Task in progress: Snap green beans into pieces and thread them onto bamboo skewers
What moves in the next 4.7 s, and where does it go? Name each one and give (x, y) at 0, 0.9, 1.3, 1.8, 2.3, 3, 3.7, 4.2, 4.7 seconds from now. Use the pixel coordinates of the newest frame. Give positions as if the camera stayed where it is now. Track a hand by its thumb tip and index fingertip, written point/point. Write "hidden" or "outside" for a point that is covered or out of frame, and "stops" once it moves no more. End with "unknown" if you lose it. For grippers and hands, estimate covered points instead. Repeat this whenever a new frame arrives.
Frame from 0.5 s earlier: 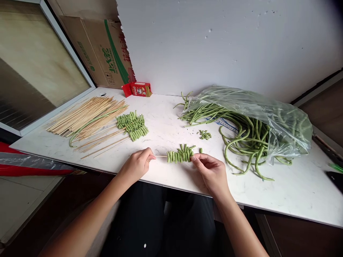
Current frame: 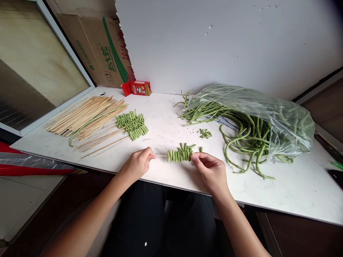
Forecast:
bamboo skewer threaded with green bean pieces: (176, 156) (176, 156) (170, 145) (135, 131) stops
left hand: (149, 155)/(151, 160) (150, 155)/(151, 159) (145, 149)/(146, 153) (117, 136)/(118, 139) (117, 138)/(119, 141) (91, 123)/(91, 124) (79, 124)/(76, 124) (81, 125)/(78, 125) unknown
right hand: (192, 156)/(191, 157) (191, 157)/(191, 157) (200, 151)/(194, 149) (197, 152)/(192, 153) (196, 152)/(192, 153) (196, 152)/(192, 153) (194, 153)/(191, 155) (195, 153)/(190, 154) (199, 152)/(194, 150)

